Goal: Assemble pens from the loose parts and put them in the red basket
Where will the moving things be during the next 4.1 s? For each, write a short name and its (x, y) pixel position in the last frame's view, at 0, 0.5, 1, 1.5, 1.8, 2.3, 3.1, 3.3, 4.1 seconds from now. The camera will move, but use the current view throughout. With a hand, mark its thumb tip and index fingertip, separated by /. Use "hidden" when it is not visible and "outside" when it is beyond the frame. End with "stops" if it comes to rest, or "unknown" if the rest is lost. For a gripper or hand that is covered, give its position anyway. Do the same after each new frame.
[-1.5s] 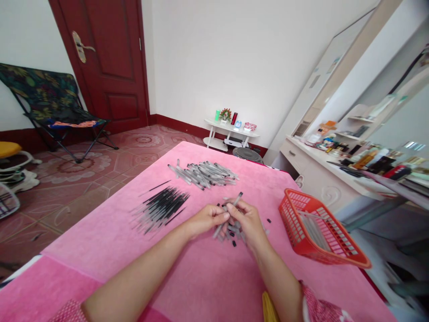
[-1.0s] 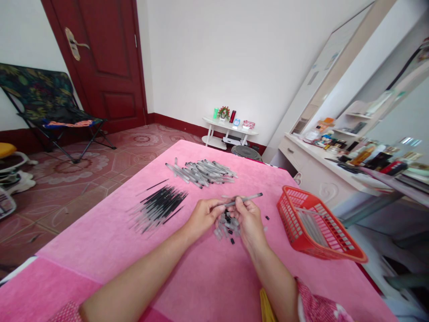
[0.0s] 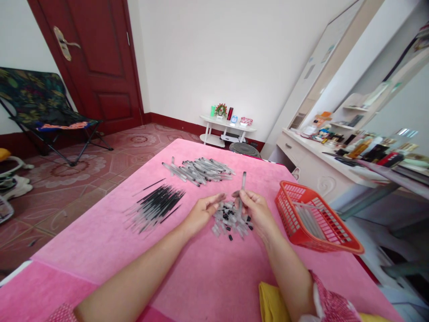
grey translucent pen: (241, 195) (231, 211) (232, 212) (231, 212) (228, 211) (228, 208) (228, 208) (236, 205) (236, 202)
left hand: (223, 204)/(227, 194) (213, 193)/(217, 187) (215, 197)/(214, 200) (214, 196)/(212, 207) (216, 200)/(210, 213) (211, 196)/(206, 207) (214, 198)/(207, 210) (204, 189)/(200, 205) (208, 198)/(200, 206)
right hand: (241, 191)/(233, 195) (228, 211)/(234, 228) (226, 216)/(229, 230) (226, 217)/(235, 229) (228, 219)/(234, 227) (230, 216)/(232, 218) (233, 212)/(234, 212) (238, 210)/(239, 208) (242, 205)/(243, 204)

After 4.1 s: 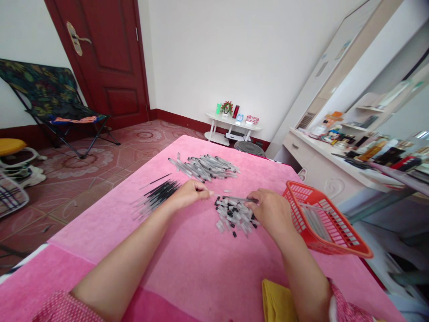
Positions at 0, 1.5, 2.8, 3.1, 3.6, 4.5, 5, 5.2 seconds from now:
grey translucent pen: (241, 199) (254, 204) (313, 198) (317, 210) hidden hidden hidden hidden
left hand: (214, 194)/(206, 201) (189, 214)/(186, 207) (207, 183)/(217, 188) (211, 186)/(222, 187) (247, 236)/(251, 220) (210, 189)/(214, 190) stops
right hand: (248, 203)/(249, 201) (249, 208)/(249, 209) (308, 200)/(302, 195) (318, 215)/(306, 205) (262, 233)/(254, 221) (249, 224)/(242, 217) (228, 180)/(222, 177) (229, 178)/(227, 176)

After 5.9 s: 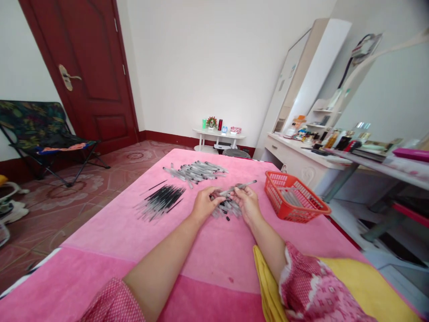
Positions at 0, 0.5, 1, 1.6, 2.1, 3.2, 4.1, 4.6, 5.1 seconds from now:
grey translucent pen: (236, 188) (235, 190) (235, 190) (236, 189) (236, 190) (232, 184) (229, 194) stops
left hand: (225, 199)/(224, 191) (221, 195)/(220, 203) (216, 190)/(217, 202) (220, 195)/(221, 201) (223, 195)/(221, 197) (220, 194)/(223, 189) (213, 192)/(213, 195) (212, 190)/(212, 201) (213, 190)/(209, 203)
right hand: (236, 188)/(238, 186) (233, 188)/(234, 190) (230, 191)/(232, 190) (231, 191)/(233, 190) (232, 190)/(235, 190) (232, 191)/(227, 187) (230, 198)/(226, 193) stops

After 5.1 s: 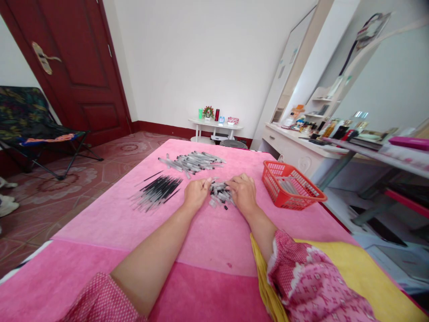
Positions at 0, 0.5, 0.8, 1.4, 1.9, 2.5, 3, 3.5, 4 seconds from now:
grey translucent pen: (225, 183) (225, 184) (225, 184) (225, 183) (229, 182) (226, 182) (234, 182) (235, 175) (288, 163)
left hand: (211, 179)/(207, 192) (212, 182)/(209, 187) (209, 178)/(208, 181) (214, 182)/(211, 186) (201, 174)/(202, 190) (210, 177)/(211, 178) (177, 175)/(176, 179) (155, 194)/(149, 189) (199, 191)/(202, 189)
right hand: (226, 187)/(224, 185) (227, 186)/(227, 184) (227, 186)/(228, 184) (228, 186)/(228, 185) (233, 184)/(233, 183) (231, 184)/(232, 183) (234, 185)/(234, 183) (236, 182)/(237, 178) (287, 162)/(281, 159)

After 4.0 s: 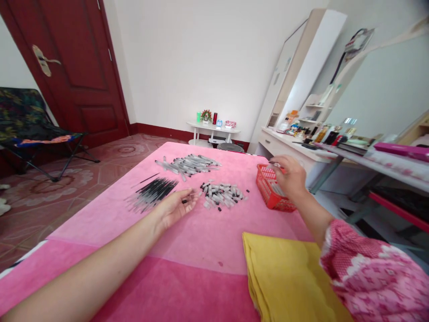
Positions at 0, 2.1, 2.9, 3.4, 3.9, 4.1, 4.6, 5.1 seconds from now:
grey translucent pen: hidden hidden hidden hidden (186, 177) (205, 183) (210, 188) (213, 188)
left hand: (193, 192)/(196, 190) (105, 202)/(93, 202) (102, 202)/(89, 199) (208, 208)/(206, 216) (204, 211)/(203, 215) (193, 193)/(197, 200) (195, 195)/(194, 190) (199, 198)/(199, 194)

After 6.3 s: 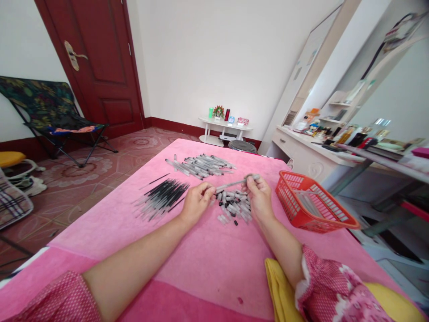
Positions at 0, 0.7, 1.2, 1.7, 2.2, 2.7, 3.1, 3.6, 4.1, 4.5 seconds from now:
grey translucent pen: (235, 183) (248, 165) (239, 171) (237, 174) (249, 171) (244, 177) (253, 170) (229, 170) (224, 181) (223, 180)
left hand: (214, 188)/(214, 197) (228, 166)/(225, 178) (218, 176)/(218, 187) (218, 177)/(216, 188) (221, 190)/(221, 188) (228, 188)/(227, 180) (194, 181)/(194, 186) (218, 178)/(217, 167) (225, 168)/(225, 176) (224, 170)/(223, 175)
right hand: (249, 177)/(247, 178) (262, 154)/(259, 157) (253, 163)/(251, 166) (249, 165)/(248, 167) (263, 163)/(261, 167) (256, 166)/(255, 169) (268, 163)/(266, 165) (241, 168)/(241, 167) (224, 178)/(222, 190) (227, 185)/(226, 188)

